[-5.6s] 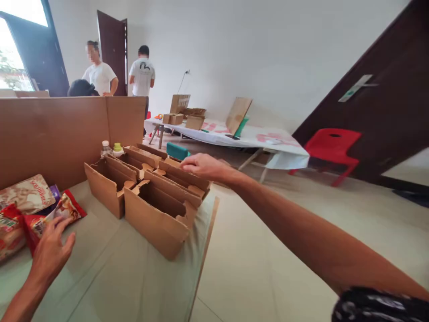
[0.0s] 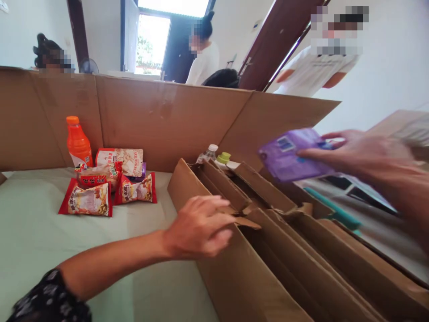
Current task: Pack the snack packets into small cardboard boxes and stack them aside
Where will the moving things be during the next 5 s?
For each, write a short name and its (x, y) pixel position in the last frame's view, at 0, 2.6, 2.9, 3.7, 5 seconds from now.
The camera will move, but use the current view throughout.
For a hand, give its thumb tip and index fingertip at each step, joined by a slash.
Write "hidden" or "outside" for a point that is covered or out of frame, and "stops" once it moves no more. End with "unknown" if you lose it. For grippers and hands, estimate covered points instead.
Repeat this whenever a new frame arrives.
purple tissue pack: (295, 155) (125, 208) stops
red snack packet: hidden (172, 156) (111, 162) stops
small cardboard box: (261, 276) (261, 276) (261, 276) (251, 287) (52, 247)
left hand: (223, 230)/(229, 222) (115, 237)/(115, 233) (111, 236)/(114, 234) (115, 240)/(120, 228) (22, 282)/(18, 264)
right hand: (292, 151)/(306, 143) (186, 157)/(180, 161) (120, 137)/(120, 137) outside (92, 248)/(89, 240)

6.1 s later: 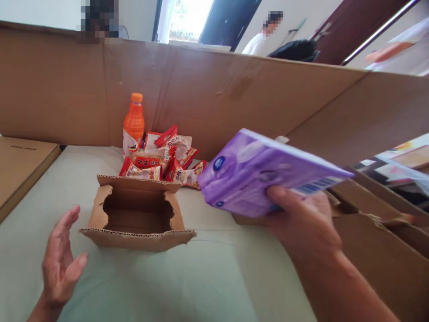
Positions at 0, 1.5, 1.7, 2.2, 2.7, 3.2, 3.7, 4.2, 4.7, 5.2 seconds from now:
small cardboard box: (137, 216) (135, 216) (133, 218) (125, 236) (25, 195) (12, 162) hidden hidden hidden (29, 134)
small cardboard box: (248, 217) (248, 217) (248, 217) (248, 217) (248, 217) (248, 217) (248, 217) (248, 217) (253, 236) (199, 274)
left hand: (82, 247)/(69, 214) (101, 217)/(89, 191) (100, 215)/(95, 189) (83, 279)/(87, 238) outside outside unknown
right hand: (264, 186)/(246, 173) (166, 218)/(165, 186) (161, 227)/(155, 186) (158, 245)/(147, 212) (52, 174)/(44, 158) (21, 167)/(23, 140) (74, 194)/(71, 184) (255, 169)/(271, 151) (296, 274)/(275, 271) (191, 285)/(196, 283)

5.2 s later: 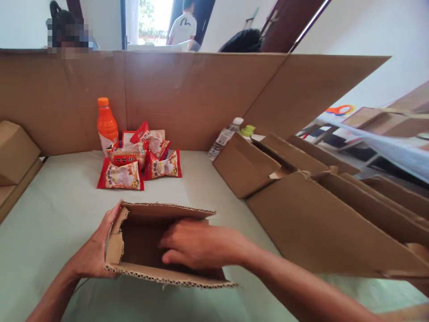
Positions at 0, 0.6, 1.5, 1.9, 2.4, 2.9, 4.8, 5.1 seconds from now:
red-edged snack packet: (121, 175) (121, 175) (200, 142) (121, 240) (121, 230) (121, 230) hidden hidden
small cardboard box: (164, 246) (148, 237) (135, 234) (133, 235) (130, 232) (129, 231) outside outside
left hand: (126, 269)/(118, 205) (105, 269)/(94, 207) (98, 270)/(86, 210) (101, 269)/(88, 209) (90, 266)/(82, 226) (96, 241)/(88, 214) unknown
right hand: (162, 258)/(169, 257) (188, 203)/(181, 204) (196, 189)/(203, 197) (149, 235)/(151, 243) (195, 252)/(185, 216) (173, 249)/(175, 196) (77, 229)/(72, 223) (179, 186)/(176, 178)

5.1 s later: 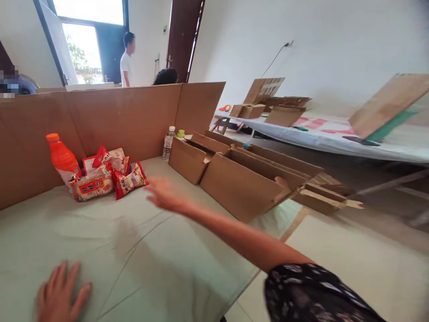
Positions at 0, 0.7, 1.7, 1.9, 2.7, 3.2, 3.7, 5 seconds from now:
red-edged snack packet: (131, 181) (131, 181) (131, 181) (131, 181) (133, 216) (136, 264) (149, 260) hidden
small cardboard box: (190, 158) (172, 206) (153, 254) (154, 254) (122, 274) (146, 263) (149, 252) (149, 248)
left hand: (91, 281)/(86, 263) (127, 279)/(117, 246) (105, 306)/(120, 296) (98, 307)/(115, 297) (108, 308)/(118, 304) (106, 312)/(119, 306) (120, 303)/(111, 271) (116, 280)/(108, 256)
right hand: (150, 198)/(146, 192) (186, 207)/(179, 210) (188, 233)/(179, 234) (149, 181)/(146, 185) unknown

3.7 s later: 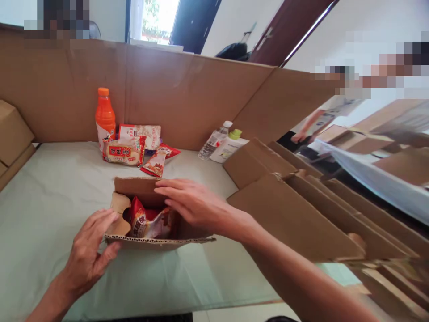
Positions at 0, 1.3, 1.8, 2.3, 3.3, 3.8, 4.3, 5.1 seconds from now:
red snack packet: (158, 160) (158, 160) (158, 160) (158, 160) (158, 160) (158, 160) (158, 160) (189, 147)
small cardboard box: (156, 215) (156, 214) (140, 218) (37, 168) (35, 150) (35, 142) stops
small cardboard box: (292, 219) (292, 219) (292, 219) (292, 219) (292, 219) (217, 210) (152, 202) (144, 192)
left hand: (117, 238)/(118, 213) (118, 222)/(119, 203) (100, 253)/(107, 222) (41, 184)/(25, 174) (78, 184)/(75, 178) (169, 278)/(173, 245) (122, 230)/(115, 198) (109, 207)/(116, 205)
right hand: (170, 199)/(155, 194) (190, 229)/(175, 203) (175, 231)/(166, 206) unknown

